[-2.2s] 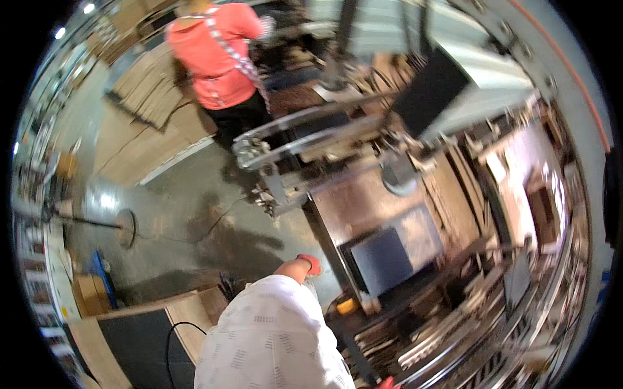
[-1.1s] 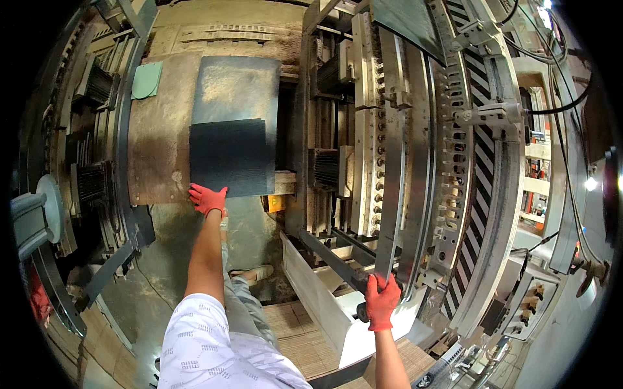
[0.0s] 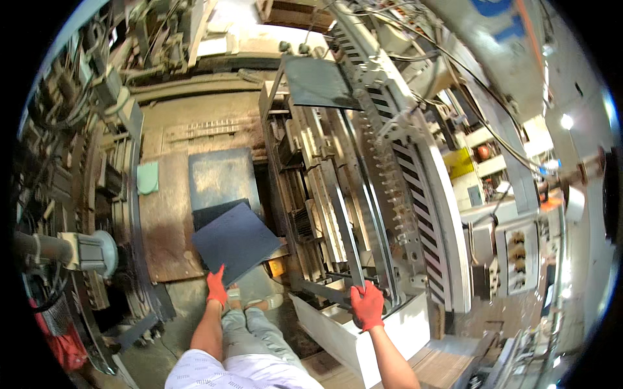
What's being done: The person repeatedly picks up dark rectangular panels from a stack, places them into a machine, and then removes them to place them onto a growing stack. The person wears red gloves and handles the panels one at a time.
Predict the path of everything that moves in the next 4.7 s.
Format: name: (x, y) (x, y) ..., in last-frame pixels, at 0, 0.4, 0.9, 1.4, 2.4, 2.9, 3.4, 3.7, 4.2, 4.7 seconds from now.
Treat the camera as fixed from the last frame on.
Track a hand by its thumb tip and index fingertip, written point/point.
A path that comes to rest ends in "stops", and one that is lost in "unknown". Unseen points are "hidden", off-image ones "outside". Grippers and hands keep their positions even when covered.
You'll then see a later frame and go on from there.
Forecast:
dark rectangular wood-grain panel: (235, 242) (280, 224) (343, 197) (347, 186) (343, 183) (360, 200) (367, 200) (366, 202) (359, 205) (359, 205)
left hand: (221, 266)/(222, 262) (245, 278)/(242, 250) (319, 216)/(310, 210) (329, 202)/(322, 194) (318, 195)/(318, 188) (320, 202)/(322, 201) (319, 205)/(326, 206) (322, 206)/(329, 209) (309, 203)/(315, 210) (222, 281)/(216, 278)
right hand: (354, 289)/(359, 291) (346, 281)/(352, 279) (345, 278)/(350, 274) (344, 278)/(347, 274) (330, 262)/(353, 238) (342, 265)/(355, 241) (346, 269)/(354, 246) (345, 271)/(354, 247) (333, 261)/(344, 248) (331, 261)/(335, 264)

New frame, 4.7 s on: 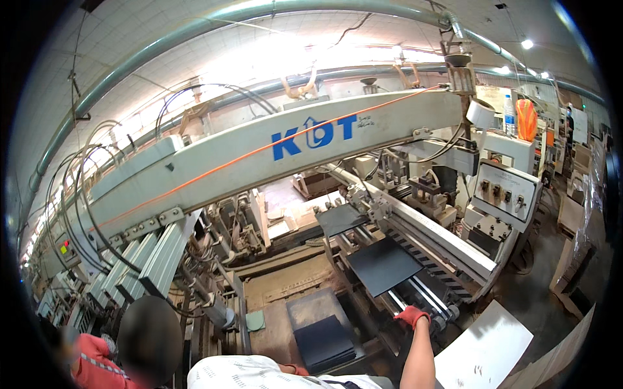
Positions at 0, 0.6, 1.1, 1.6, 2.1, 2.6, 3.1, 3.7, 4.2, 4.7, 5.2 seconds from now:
left hand: (318, 370)/(314, 371) outside outside outside (334, 348)/(333, 349) (345, 342)/(344, 348) (336, 351)/(339, 353) (338, 356)/(335, 358) (332, 337)/(333, 339) (346, 349)/(349, 352) (344, 345)/(347, 350)
right hand: (393, 318)/(400, 322) (407, 305)/(409, 306) (410, 308)/(415, 310) (403, 315)/(406, 318) (402, 316)/(404, 322) (397, 311)/(407, 307) (350, 364)/(349, 363) (352, 367)/(353, 369) (317, 354)/(318, 359) (319, 357)/(321, 358) (364, 366)/(367, 370)

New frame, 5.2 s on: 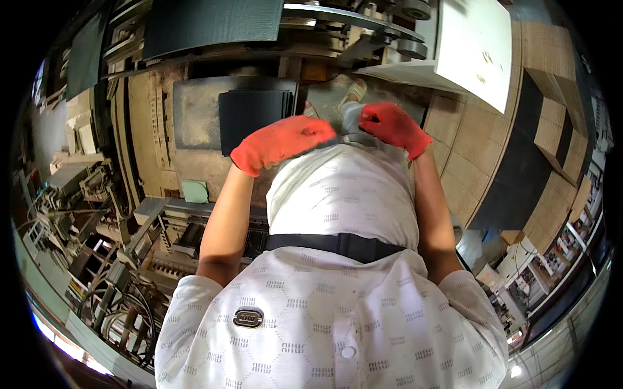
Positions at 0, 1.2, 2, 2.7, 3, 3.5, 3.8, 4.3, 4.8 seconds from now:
dark rectangular wood-grain panel: (212, 22) (285, 15) (490, 92) (492, 108) (505, 46) (521, 47) (513, 116) (495, 143) (507, 76)
left hand: (330, 144)/(336, 140) (249, 103)/(233, 87) (464, 106)/(459, 87) (351, 50)/(343, 13) (355, 49)/(340, 11) (354, 45)/(345, 14) (358, 46)/(348, 12) (358, 46)/(352, 9) (358, 47)/(346, 11)
right hand: (364, 126)/(372, 126) (358, 61)/(354, 65) (444, 143)/(457, 120) (462, 145)/(472, 132) (498, 58)/(493, 56) (520, 72)/(514, 69) (486, 158)/(496, 144) (478, 176)/(472, 169) (503, 105)/(498, 100)

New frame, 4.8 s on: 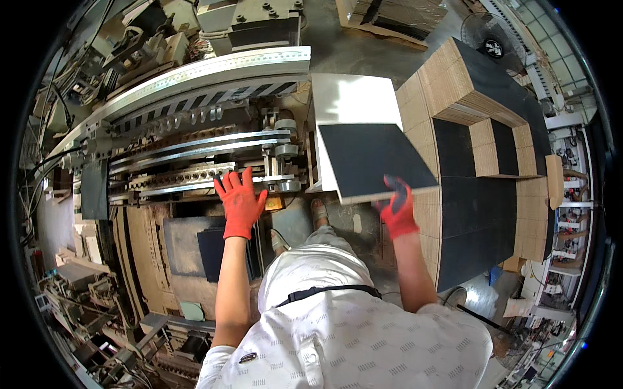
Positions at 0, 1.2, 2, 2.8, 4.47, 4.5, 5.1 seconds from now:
dark rectangular wood-grain panel: (375, 159) (365, 146) (352, 153) (346, 169) (362, 133) (361, 133) (356, 197)
left hand: (264, 192)/(247, 169) (263, 190)/(246, 167) (261, 191)/(246, 167) (260, 192)/(245, 168) (293, 187)/(277, 161) (304, 186)/(289, 159) (316, 211)/(318, 210)
right hand: (391, 182)/(387, 179) (388, 180)/(386, 183) (391, 189)/(387, 187) (394, 207)/(382, 207) (386, 146)/(407, 140) (387, 146)/(407, 141) (384, 223)/(382, 223)

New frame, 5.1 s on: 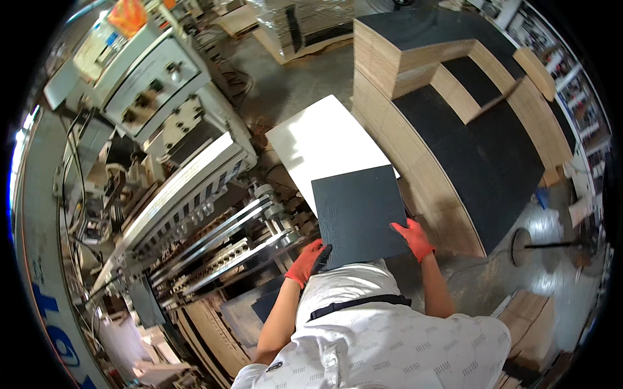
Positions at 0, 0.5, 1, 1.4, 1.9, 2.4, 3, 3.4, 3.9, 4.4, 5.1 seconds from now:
dark rectangular wood-grain panel: (359, 215) (361, 215) (359, 212) (355, 211) (353, 207) (354, 202) (333, 164) (325, 157) stops
left hand: (329, 245)/(332, 243) (328, 242)/(327, 246) (343, 250)/(332, 237) (340, 248)/(328, 235) (336, 244)/(323, 238) (336, 241)/(328, 230) (334, 221)/(317, 202) (337, 245)/(327, 231) (332, 255)/(322, 245) (316, 270)/(310, 266) (337, 305)/(333, 310)
right hand: (393, 224)/(394, 225) (396, 183)/(396, 183) (392, 179)/(388, 166) (393, 190)/(388, 180) (385, 205)/(386, 199) (392, 209)/(395, 213) (376, 164)/(384, 146) (344, 202)/(341, 172) (352, 194)/(344, 167) (255, 257)/(237, 245) (260, 250)/(259, 244)

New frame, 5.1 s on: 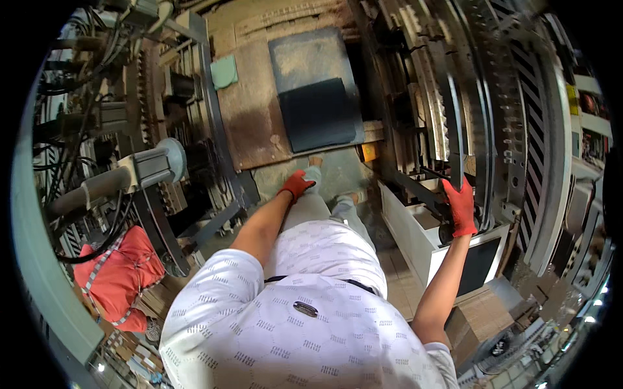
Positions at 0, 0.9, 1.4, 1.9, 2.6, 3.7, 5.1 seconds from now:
dark rectangular wood-grain panel: (317, 115) (315, 110) (318, 115) (363, 88) (460, 93) (461, 86) (467, 94)
left hand: (313, 183)/(304, 173) (297, 127)/(281, 120) (289, 123)/(287, 129) (306, 115)/(308, 110) (429, 106)/(421, 102) (427, 82)/(431, 84) (427, 86)/(437, 91)
right hand: (444, 180)/(447, 177) (462, 197)/(461, 193) (455, 189)/(454, 188) (443, 181)/(449, 179) (442, 173)/(445, 171) (442, 164)/(443, 163) (444, 160)/(474, 142)

